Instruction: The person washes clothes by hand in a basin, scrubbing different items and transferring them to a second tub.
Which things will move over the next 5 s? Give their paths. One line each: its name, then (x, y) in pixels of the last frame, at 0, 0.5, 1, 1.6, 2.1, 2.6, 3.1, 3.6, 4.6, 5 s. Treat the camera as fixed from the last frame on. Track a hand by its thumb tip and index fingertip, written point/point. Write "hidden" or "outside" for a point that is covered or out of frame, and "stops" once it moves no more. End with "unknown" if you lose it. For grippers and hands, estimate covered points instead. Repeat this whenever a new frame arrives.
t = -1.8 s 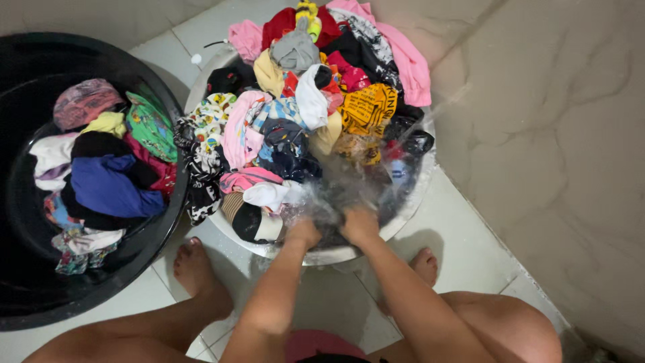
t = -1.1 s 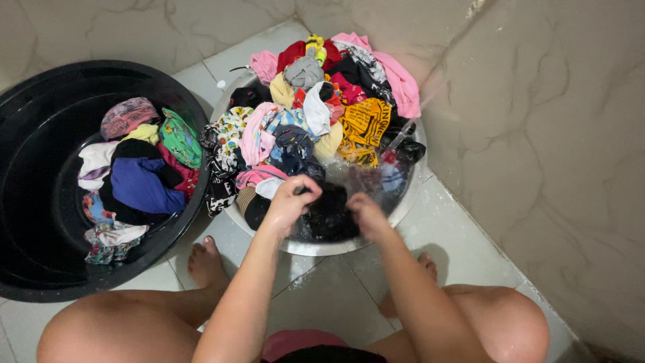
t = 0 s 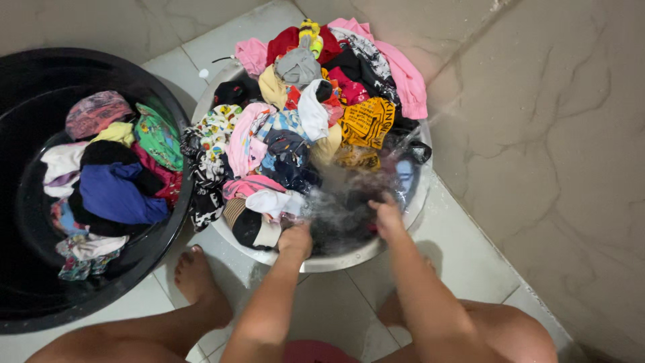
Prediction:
black garment: (341, 222) (325, 218) (343, 214) (379, 206) (343, 205) (365, 226) (353, 216) (327, 220) (147, 160) (147, 160)
small blue and pink printed garment: (403, 179) (403, 179) (403, 179) (403, 179) (403, 179) (403, 179) (403, 179) (403, 179) (324, 223) (315, 218)
left hand: (304, 237)/(305, 223) (323, 225)/(313, 193) (342, 246)/(302, 185) (368, 199)/(365, 176) (307, 183)/(329, 193) (370, 196)/(351, 189) (346, 171)/(355, 182) (315, 183)/(324, 191) (312, 212)/(314, 211) (312, 195)/(322, 198)
right hand: (369, 203)/(371, 192) (321, 235)/(319, 208) (366, 206)/(352, 181) (395, 182)/(372, 197) (369, 184)/(352, 183) (399, 188)/(348, 185) (352, 222)/(365, 223) (325, 238)/(334, 221) (333, 230)/(333, 224) (310, 208)/(312, 220)

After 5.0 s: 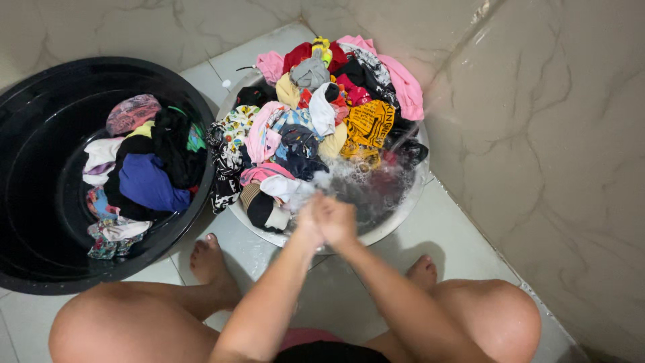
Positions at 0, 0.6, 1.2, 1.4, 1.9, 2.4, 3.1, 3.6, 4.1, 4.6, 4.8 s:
small blue and pink printed garment: (321, 214) (332, 206) (323, 215) (354, 194) (337, 219) (341, 199) (370, 186) (215, 131) (150, 122) stops
light grey and black garment: (287, 191) (287, 191) (287, 191) (287, 191) (287, 191) (287, 191) (287, 191) (287, 191) (299, 197) (336, 190) (370, 184)
left hand: (318, 192)/(328, 196) (322, 208)/(309, 207) (328, 191)/(329, 194) (343, 188)/(344, 194) (327, 214)/(315, 212) (341, 183)/(333, 189) (330, 195)/(336, 194) (201, 159)/(213, 149) (302, 200)/(292, 184) (333, 235)/(317, 217) (332, 204)/(327, 184)
right hand: (316, 200)/(317, 211) (347, 231)/(349, 214) (307, 214)/(316, 216) (348, 186)/(356, 192) (349, 232)/(350, 221) (347, 181)/(323, 195) (361, 179)/(367, 200) (353, 182)/(353, 177) (335, 214)/(342, 200) (352, 184)/(351, 179) (406, 164)/(401, 150)

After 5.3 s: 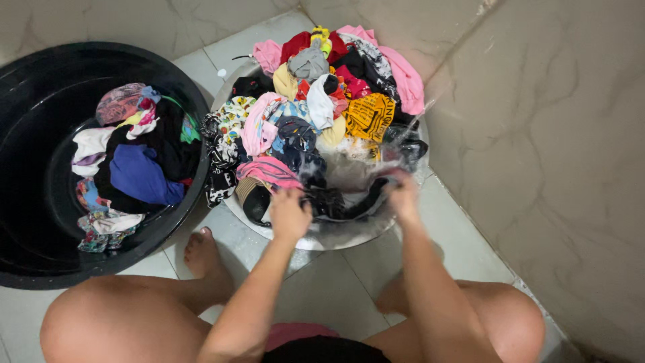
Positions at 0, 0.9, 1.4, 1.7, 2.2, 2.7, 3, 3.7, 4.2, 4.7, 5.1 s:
light grey and black garment: (348, 205) (375, 183) (335, 193) (320, 199) (360, 211) (328, 232) (333, 245) (384, 194) (351, 196) (333, 218) (288, 178)
left hand: (306, 204)/(297, 194) (337, 190)/(338, 191) (292, 165)/(299, 172) (298, 150)/(289, 146) (376, 204)/(366, 188) (354, 188)/(349, 199) (347, 234)/(341, 222) (385, 192)/(381, 174) (337, 179)/(331, 182) (359, 194)/(363, 193) (358, 215)/(359, 210)
right hand: (384, 187)/(391, 172) (394, 163)/(412, 131) (356, 185)/(354, 168) (327, 206)/(336, 181) (364, 180)/(355, 170) (305, 242)/(311, 242) (293, 268)/(289, 260) (389, 174)/(355, 160) (375, 165)/(371, 154) (294, 253)/(298, 253) (289, 255)/(287, 243)

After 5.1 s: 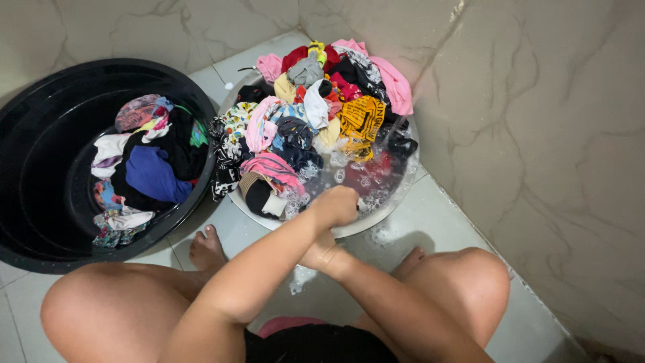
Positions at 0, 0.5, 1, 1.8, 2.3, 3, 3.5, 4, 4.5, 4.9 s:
light grey and black garment: (286, 170) (250, 140) (160, 151) stops
white and black sock: hidden hidden (316, 201) (332, 205) (305, 218) (336, 194) (309, 190) (221, 184) (115, 176) (115, 176)
brown, cream and black knit garment: (261, 195) (261, 195) (261, 195) (261, 195) (261, 195) (261, 195) (261, 195) (261, 195) (318, 190) (334, 172)
left hand: (353, 208)/(355, 204) (212, 140)/(234, 139) (303, 188)/(303, 194) (317, 201)/(315, 206) (308, 192)/(314, 194) (321, 170)/(340, 186) (293, 168)/(306, 174) (265, 189)/(249, 186) (329, 192)/(318, 197) (303, 156)/(301, 183)
right hand: (287, 245)/(285, 234) (347, 204)/(358, 185) (306, 196)/(317, 191) (344, 215)/(354, 200) (308, 202)/(302, 205) (343, 170)/(322, 183) (322, 181)/(311, 191) (362, 192)/(367, 193) (345, 188)/(344, 190) (386, 155)/(371, 162)

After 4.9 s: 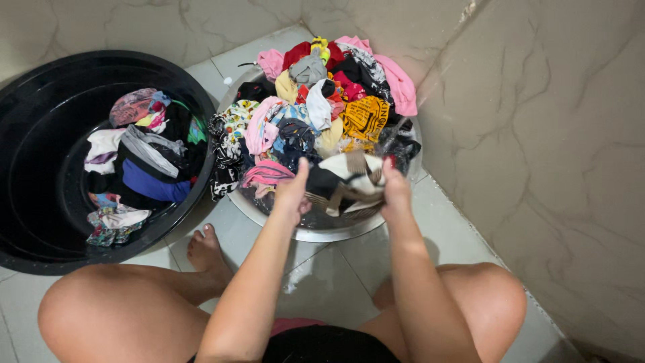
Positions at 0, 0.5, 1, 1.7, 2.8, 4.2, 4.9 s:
brown, cream and black knit garment: (345, 183) (347, 209) (335, 224) (334, 202) (341, 177) (353, 168) (330, 201)
left hand: (305, 159)/(303, 186) (313, 191)/(313, 194) (336, 230)/(333, 223) (332, 229)/(313, 213) (312, 171)/(302, 171) (310, 160)/(311, 133) (315, 226)/(315, 224)
right hand: (389, 159)/(374, 166) (370, 173)/(380, 172) (344, 221)/(347, 204) (342, 208)/(346, 209) (374, 174)/(375, 165) (408, 147)/(407, 134) (342, 218)/(336, 203)

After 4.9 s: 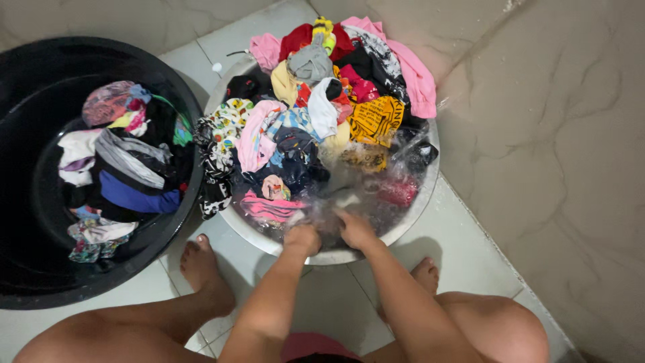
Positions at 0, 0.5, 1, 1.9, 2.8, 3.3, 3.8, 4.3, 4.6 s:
brown, cream and black knit garment: (331, 216) (344, 211) (380, 184) (345, 209) (332, 251) (355, 251) (329, 214) (112, 142) (123, 169)
left hand: (313, 237)/(313, 232) (331, 209)/(332, 209) (361, 213)/(344, 177) (335, 220)/(313, 170) (364, 184)/(366, 196) (371, 230)/(382, 220) (296, 194)/(312, 200) (137, 182)/(179, 164) (299, 231)/(282, 210)
right hand: (342, 227)/(336, 210) (328, 219)/(328, 203) (413, 182)/(398, 166) (380, 179)/(353, 178) (310, 266)/(324, 269) (300, 276)/(300, 263) (352, 182)/(348, 175) (391, 195)/(384, 199) (342, 211)/(331, 216)

